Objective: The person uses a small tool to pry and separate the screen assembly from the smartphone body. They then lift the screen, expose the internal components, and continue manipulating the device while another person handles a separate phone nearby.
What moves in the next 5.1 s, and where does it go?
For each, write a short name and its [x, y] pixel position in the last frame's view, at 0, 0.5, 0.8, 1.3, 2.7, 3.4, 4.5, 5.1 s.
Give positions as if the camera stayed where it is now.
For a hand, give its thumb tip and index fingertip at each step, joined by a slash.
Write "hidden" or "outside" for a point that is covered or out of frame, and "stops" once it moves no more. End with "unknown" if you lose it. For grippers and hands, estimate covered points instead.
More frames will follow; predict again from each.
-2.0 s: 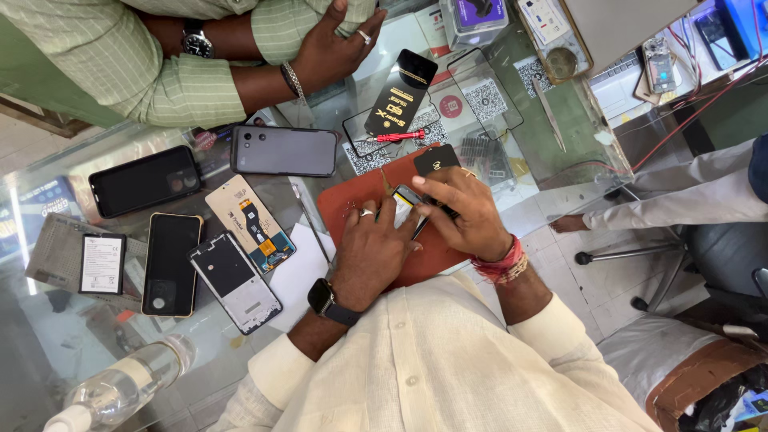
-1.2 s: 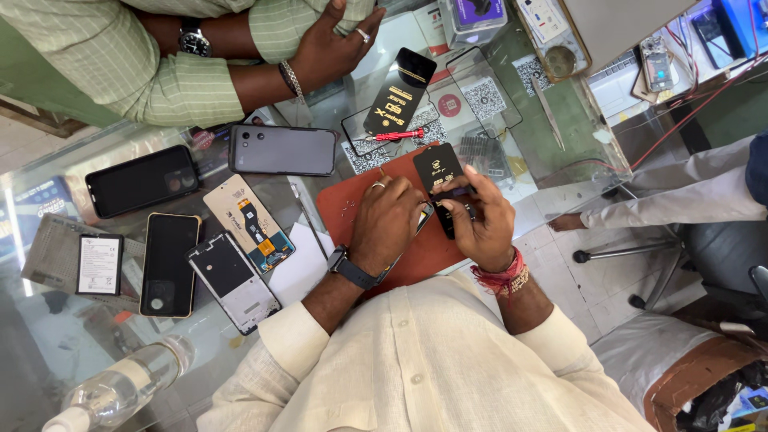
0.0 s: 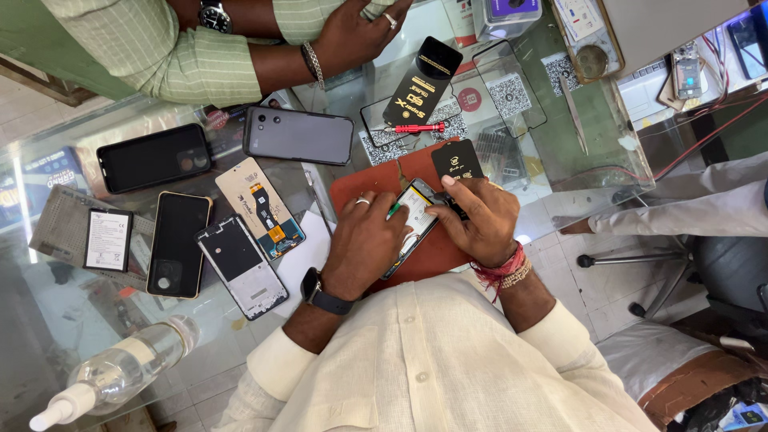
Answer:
dark blue precision screwdriver: [449, 198] [435, 190] [434, 191] [439, 193] [437, 192] [449, 189] [452, 184] [447, 181]
left hand: [409, 233]/[403, 212] [413, 238]/[409, 211] [414, 228]/[420, 206] [410, 224]/[423, 206] [408, 225]/[423, 202] [413, 221]/[407, 203] [384, 210]/[390, 201] [425, 236]/[421, 203]
right hand: [429, 206]/[447, 177] [436, 197]/[429, 181] [432, 198]/[422, 179] [428, 204]/[431, 173] [436, 193]/[427, 174] [443, 196]/[440, 163] [441, 185]/[453, 160] [438, 182]/[446, 159]

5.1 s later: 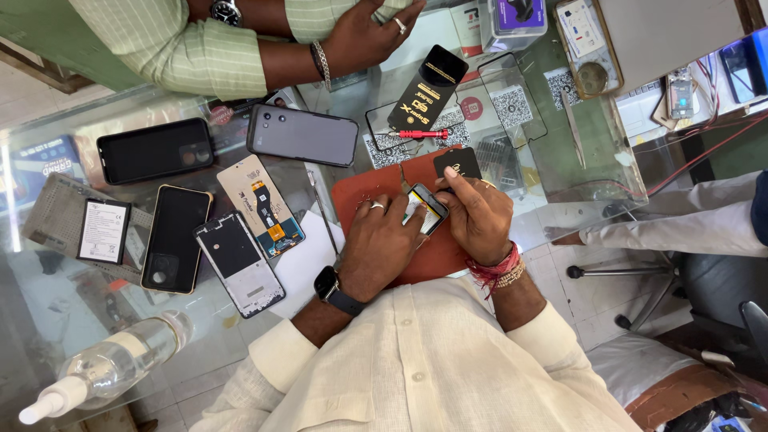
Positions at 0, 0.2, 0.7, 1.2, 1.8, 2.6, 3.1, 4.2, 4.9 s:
dark blue precision screwdriver: [449, 187] [445, 193] hidden hidden hidden hidden hidden [466, 185] [448, 187]
left hand: [423, 240]/[420, 208] [424, 241]/[421, 211] [413, 226]/[421, 207] [413, 224]/[418, 209] [405, 227]/[408, 204] [401, 226]/[406, 207] [408, 227]/[413, 211] [396, 206]/[401, 197] [400, 231]/[395, 212]
right hand: [439, 188]/[449, 166] [425, 202]/[443, 171] [437, 195]/[421, 176] [424, 197]/[422, 172] [417, 200]/[406, 176] [424, 202]/[410, 183] [427, 201]/[426, 173] [460, 190]/[487, 159] [438, 188]/[448, 164]

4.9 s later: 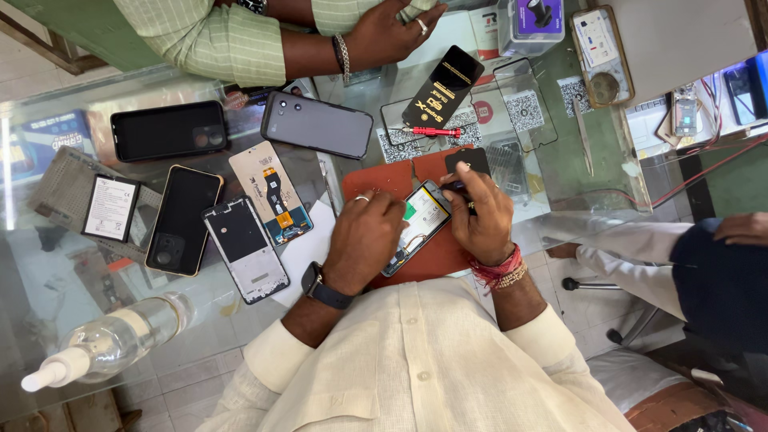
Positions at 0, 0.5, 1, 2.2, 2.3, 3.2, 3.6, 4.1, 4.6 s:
dark blue precision screwdriver: [458, 185] [443, 186] [446, 181] [440, 185] [444, 183] [445, 186] [449, 187] [471, 182] [464, 182]
left hand: [406, 228]/[402, 208] [416, 218]/[429, 199] [417, 221]/[429, 200] [415, 221]/[424, 197] [415, 222]/[424, 200] [419, 221]/[422, 200] [420, 199]/[416, 195] [428, 193]/[427, 190] [395, 186]/[391, 183]
right hand: [448, 186]/[460, 162] [448, 186]/[442, 162] [441, 190]/[438, 163] [451, 190]/[432, 164] [444, 190]/[437, 160] [437, 197]/[442, 164] [442, 190]/[445, 162] [463, 185]/[482, 158] [453, 185]/[469, 160]

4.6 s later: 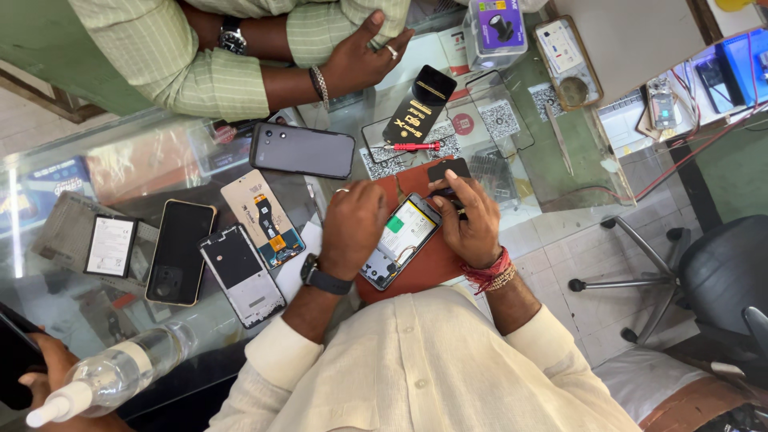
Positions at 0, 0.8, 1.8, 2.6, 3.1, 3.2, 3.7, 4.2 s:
dark blue precision screwdriver: [446, 191] [432, 191] [433, 198] [430, 197] [428, 202] [431, 198] [427, 199] [425, 196]
left hand: [383, 201]/[379, 199] [373, 209]/[372, 202] [413, 239]/[398, 209] [356, 243]/[372, 223] [381, 260]/[375, 217] [383, 259]/[375, 212] [426, 263]/[414, 210] [431, 257]/[413, 206]
right hand: [437, 195]/[448, 170] [436, 188]/[422, 172] [432, 195]/[422, 180] [432, 193]/[425, 179] [432, 195]/[421, 184] [437, 192]/[426, 181] stops

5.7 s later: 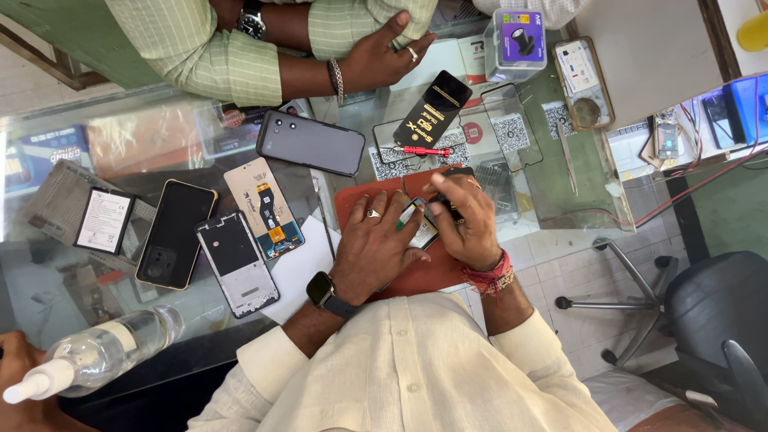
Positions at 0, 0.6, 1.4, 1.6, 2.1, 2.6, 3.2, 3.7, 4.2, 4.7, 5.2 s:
left hand: [429, 258]/[419, 207] [419, 210]/[418, 200] [366, 210]/[369, 200] [376, 221]/[377, 217] [424, 252]/[409, 208] [433, 263]/[417, 214] [432, 265]/[416, 212] [429, 265]/[414, 208] [429, 271]/[418, 209] stops
right hand: [438, 203]/[436, 178] [443, 198]/[447, 167] [444, 198]/[460, 171] [441, 196]/[455, 172] [417, 203]/[428, 177] [425, 199]/[424, 177] [427, 192]/[419, 171] [424, 194]/[426, 166] [428, 195]/[416, 171] [417, 203]/[422, 173] [432, 194]/[426, 161]

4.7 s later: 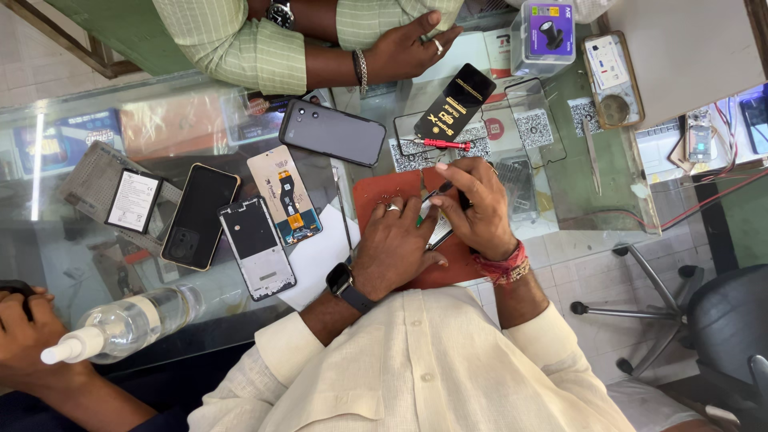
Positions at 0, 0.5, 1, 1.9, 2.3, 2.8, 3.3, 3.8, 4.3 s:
opened smartphone with exposed battery: [414, 235] [415, 235] [414, 234] [415, 236] [415, 236] [415, 236] [414, 242] [426, 236] [437, 231]
dark blue precision screwdriver: [442, 190] [448, 185] [457, 183] [482, 197] [392, 233] [343, 215] [327, 224] stops
left hand: [443, 266]/[434, 204] [443, 266]/[435, 203] [441, 252]/[427, 209] [384, 195]/[391, 180] [317, 217]/[309, 205] [353, 288]/[344, 267] [350, 298]/[340, 272] [386, 264]/[363, 231] [398, 249]/[394, 240]
right hand: [435, 196]/[442, 165] [450, 188]/[447, 153] [452, 187]/[463, 151] [470, 201]/[508, 168] [396, 234]/[405, 230] [344, 221]/[358, 230] [422, 253]/[402, 204] [445, 249]/[417, 209] [464, 231]/[457, 206]

